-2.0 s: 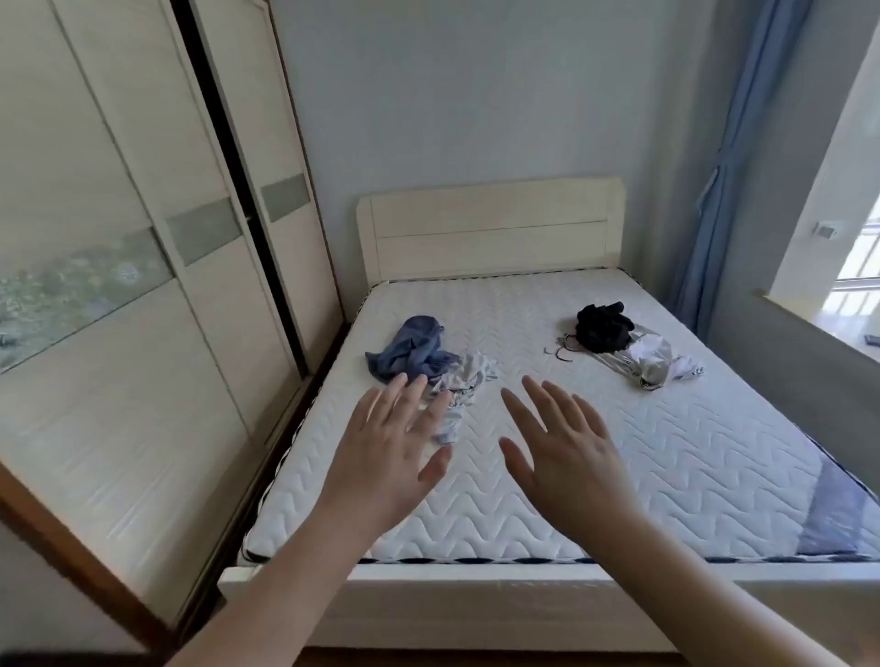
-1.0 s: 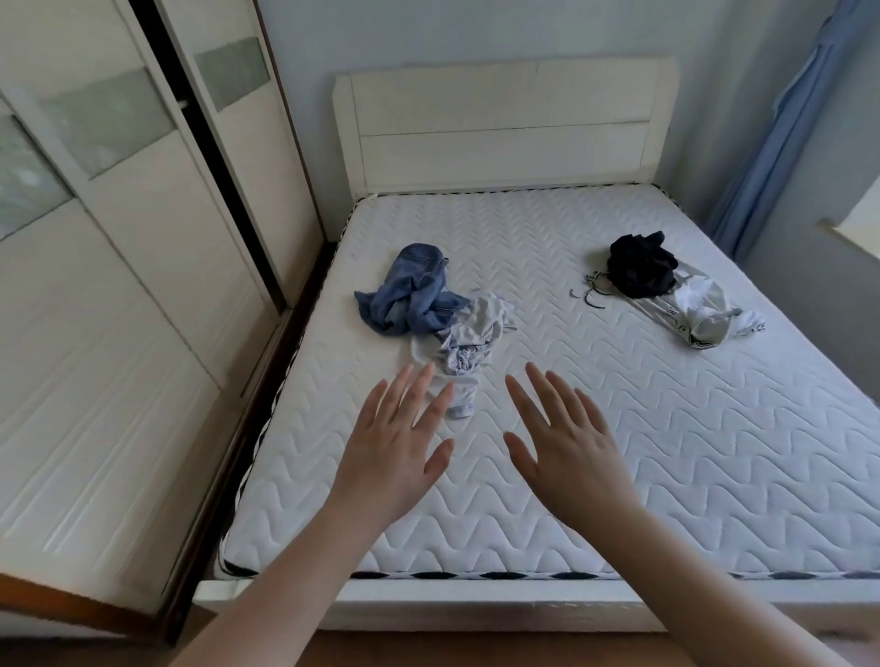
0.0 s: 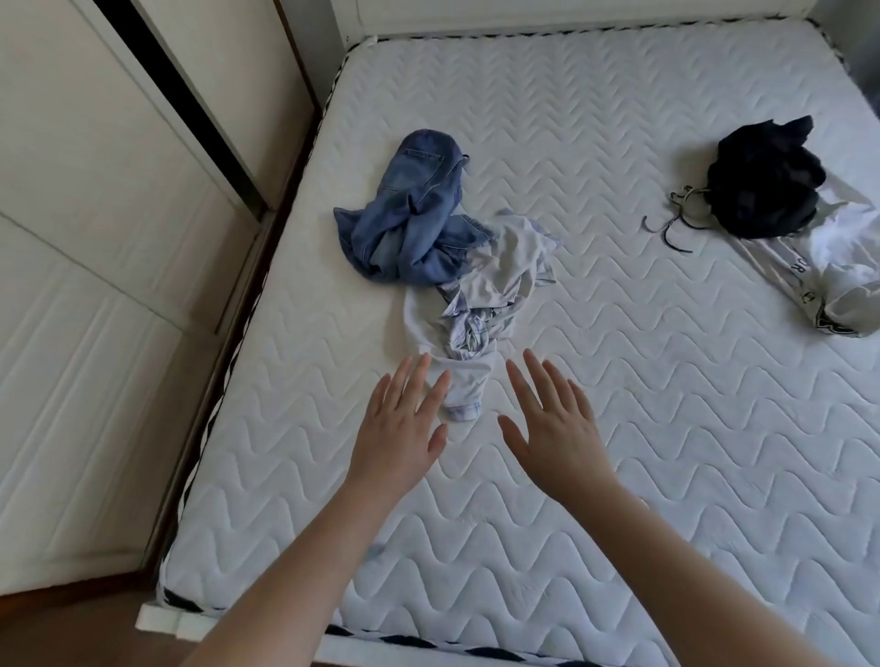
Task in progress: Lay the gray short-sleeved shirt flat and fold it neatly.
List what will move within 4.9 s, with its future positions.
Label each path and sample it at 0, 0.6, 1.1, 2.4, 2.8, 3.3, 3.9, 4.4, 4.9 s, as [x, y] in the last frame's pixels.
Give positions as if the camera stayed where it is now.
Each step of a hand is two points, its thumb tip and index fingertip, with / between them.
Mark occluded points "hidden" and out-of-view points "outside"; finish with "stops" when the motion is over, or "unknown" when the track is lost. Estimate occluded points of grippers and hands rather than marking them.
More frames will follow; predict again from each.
gray short-sleeved shirt with plaid trim: [478, 300] [478, 300] [474, 304] [597, 408] [602, 430] [601, 509] [559, 542] [578, 505] [601, 493]
left hand: [439, 426]/[440, 375] [448, 409]/[445, 374] [441, 404]/[448, 401] [720, 531]/[742, 532] [736, 382]/[742, 371] [635, 578]/[590, 503] [600, 437]/[595, 433] [521, 424]/[511, 403] [591, 560]/[583, 528]
right hand: [501, 413]/[514, 359] [483, 391]/[489, 360] [467, 398]/[470, 401] [581, 548]/[591, 500] [630, 486]/[609, 509] [702, 416]/[672, 426] [643, 546]/[620, 537] [662, 498]/[643, 505] [688, 449]/[672, 455]

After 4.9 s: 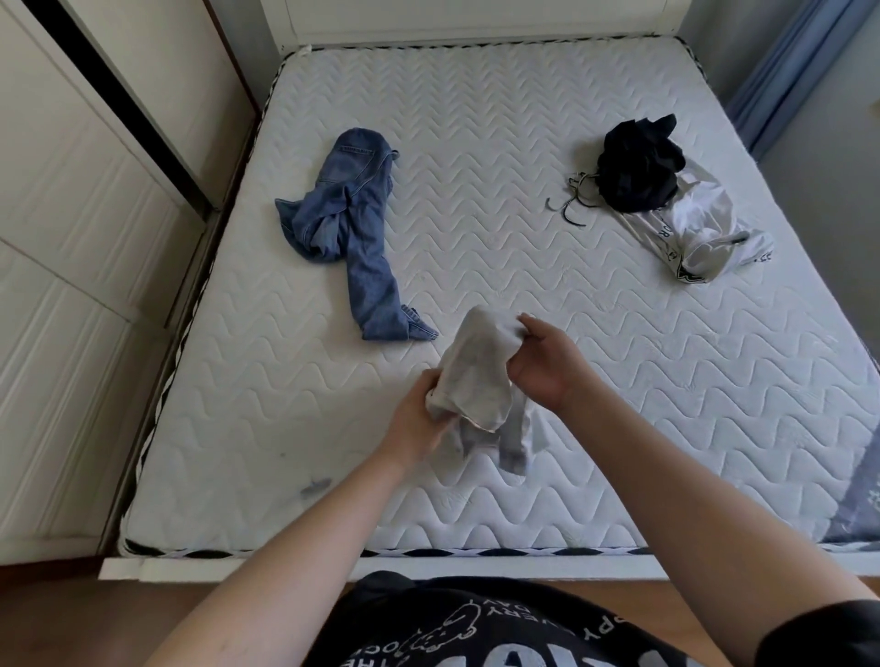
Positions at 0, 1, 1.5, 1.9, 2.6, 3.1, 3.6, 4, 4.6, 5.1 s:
gray short-sleeved shirt with plaid trim: [484, 385] [487, 413] [492, 424] [480, 428] [451, 449] [425, 460] [418, 436] [414, 401] [405, 409] [439, 420]
left hand: [461, 411]/[457, 391] [449, 363]/[443, 372] [437, 401]/[419, 401] [405, 419]/[381, 422] [376, 419]/[386, 409] [412, 399]/[394, 395] [370, 408]/[370, 400] [331, 392]/[331, 400] [309, 364]/[325, 359] [279, 349]/[296, 344]
right hand: [515, 320]/[501, 321] [532, 359]/[532, 377] [583, 371]/[554, 366] [596, 385]/[579, 399] [583, 391]/[573, 388] [431, 414]/[422, 396] [439, 368]/[428, 361] [464, 326]/[451, 327] [498, 375]/[489, 370] [641, 434]/[626, 419]

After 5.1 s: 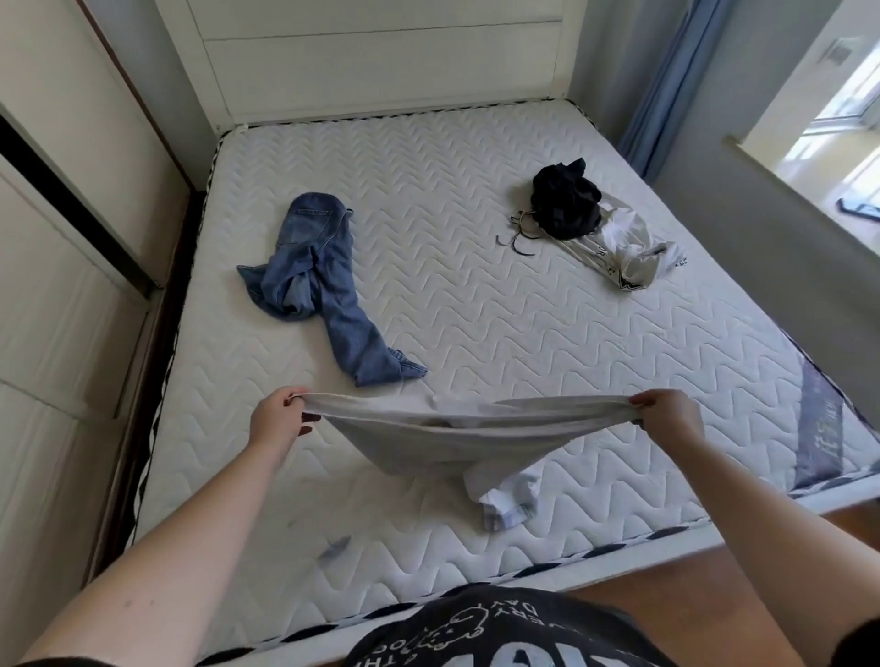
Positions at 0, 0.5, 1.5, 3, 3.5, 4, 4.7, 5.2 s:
gray short-sleeved shirt with plaid trim: [467, 440] [501, 456] [533, 421] [528, 339] [531, 375] [534, 393] [522, 386] [527, 398]
left hand: [295, 403]/[310, 395] [425, 416]/[438, 409] [496, 313]/[495, 314] [468, 407]/[457, 405] [467, 472]/[458, 470] [468, 527]/[472, 534] [487, 539]/[482, 541] [488, 562]/[492, 569]
right hand: [646, 414]/[629, 405] [693, 414]/[681, 418] [686, 327]/[679, 320] [709, 353]/[707, 354] [734, 414]/[727, 421] [731, 456]/[731, 464] [694, 487]/[697, 491] [709, 507]/[718, 505]

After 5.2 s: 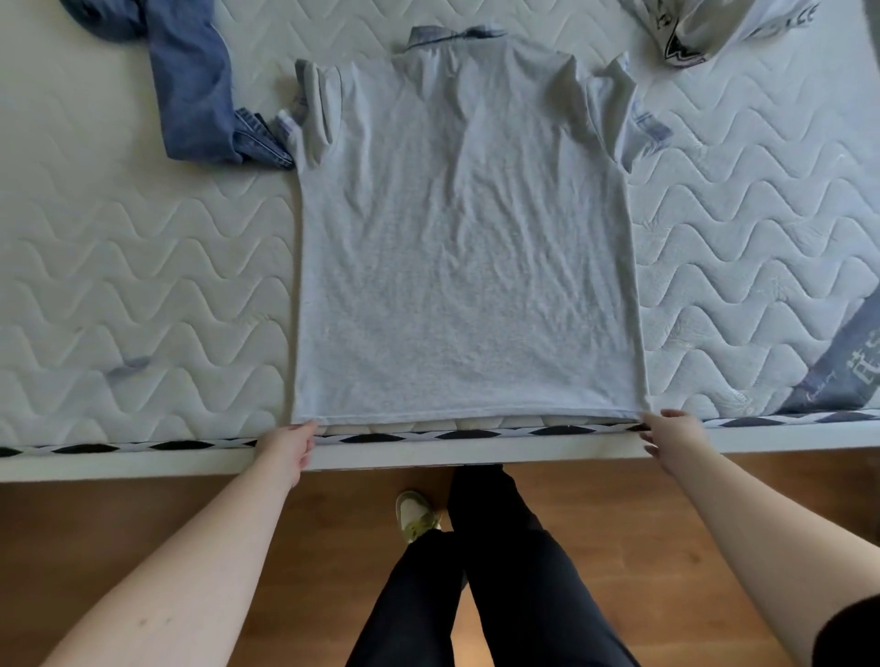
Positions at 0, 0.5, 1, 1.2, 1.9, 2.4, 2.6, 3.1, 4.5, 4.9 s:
gray short-sleeved shirt with plaid trim: [467, 231] [476, 244] [476, 244] [476, 244] [476, 244] [473, 225] [472, 223] [467, 215] [457, 212] [471, 220]
blue jeans: [186, 69] [186, 69] [186, 69] [186, 69] [139, 20] [151, 25] stops
left hand: [317, 421]/[314, 431] [258, 360]/[269, 356] [265, 198]/[268, 191] [253, 164]/[259, 138] [167, 170]/[168, 169] [319, 114]/[297, 106] [294, 114]/[285, 121] [243, 142]/[250, 161] [204, 122]/[228, 121] [299, 94]/[295, 84]
right hand: [639, 416]/[655, 415] [596, 311]/[599, 315] [430, 186]/[431, 183] [366, 165]/[374, 159] [337, 151]/[352, 124] [346, 152]/[348, 128] [347, 151]/[348, 126] [329, 125]/[331, 96] [270, 194]/[268, 192] [295, 197]/[301, 173]

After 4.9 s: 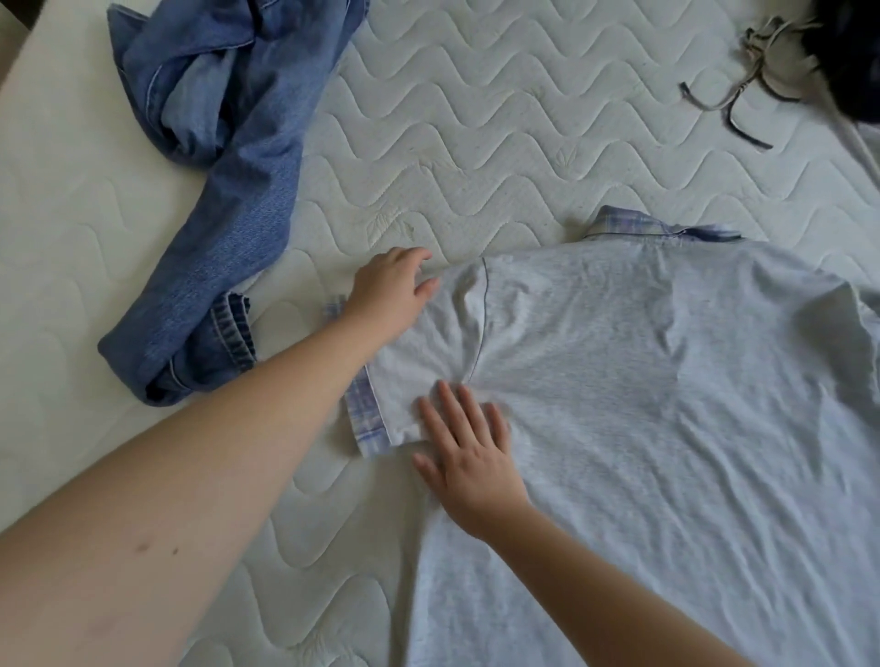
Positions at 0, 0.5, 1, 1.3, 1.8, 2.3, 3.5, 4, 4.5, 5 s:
gray short-sleeved shirt with plaid trim: [653, 474] [654, 474] [646, 480] [643, 475] [632, 478] [613, 471] [618, 457] [631, 483] [653, 496] [659, 510]
left hand: [435, 277]/[426, 255] [465, 266]/[458, 257] [547, 358]/[554, 318] [549, 345]/[546, 343] [570, 271]/[555, 260] [595, 225]/[583, 220] [540, 234]/[520, 229] [577, 405]/[578, 354] [551, 653]/[556, 592] outside
right hand: [416, 449]/[423, 395] [421, 463]/[430, 405] [615, 382]/[627, 352] [638, 374]/[635, 374] [660, 349]/[661, 345] [742, 261]/[751, 266] [819, 267]/[817, 268] [620, 414]/[632, 367] [629, 621]/[629, 562] outside

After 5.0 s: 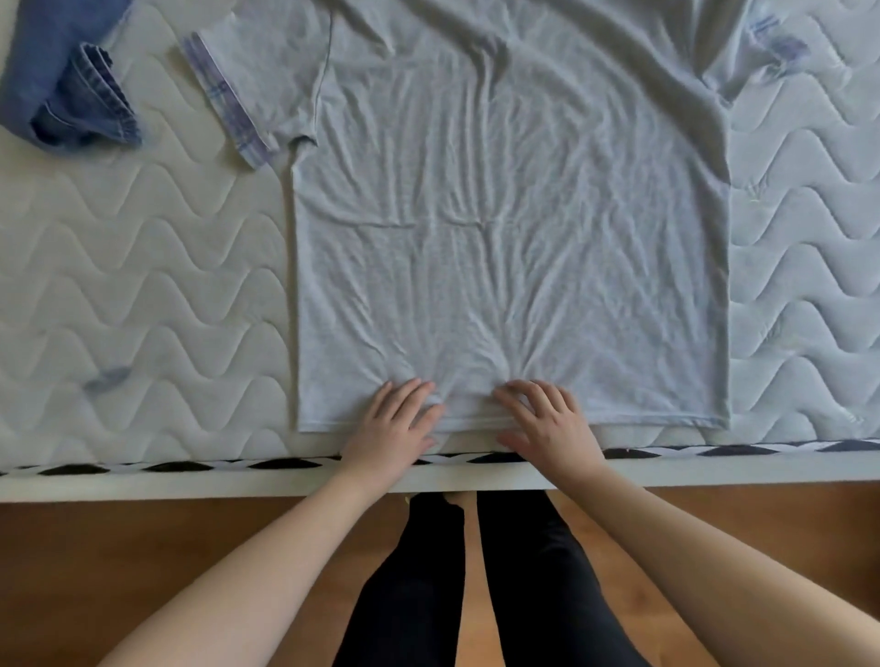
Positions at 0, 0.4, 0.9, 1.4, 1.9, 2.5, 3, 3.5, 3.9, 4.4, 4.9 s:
gray short-sleeved shirt with plaid trim: [509, 199] [509, 192] [511, 185] [510, 194] [511, 208] [507, 204] [507, 204] [507, 204] [501, 185] [508, 176] [504, 190]
left hand: [429, 442]/[429, 409] [392, 422]/[405, 413] [304, 432]/[319, 412] [281, 453]/[286, 426] [291, 444]/[291, 427] [301, 454]/[287, 443] [523, 268]/[508, 252] [675, 52]/[679, 22] [717, 25]/outside outside outside
right hand: [506, 434]/[504, 392] [513, 412]/[514, 410] [625, 415]/[614, 376] [728, 427]/[724, 420] [744, 441]/[732, 438] [756, 476]/[757, 460] [841, 282]/[833, 266] [800, 75]/[819, 55] [795, 69]/[811, 85] [828, 96]/[823, 126] outside

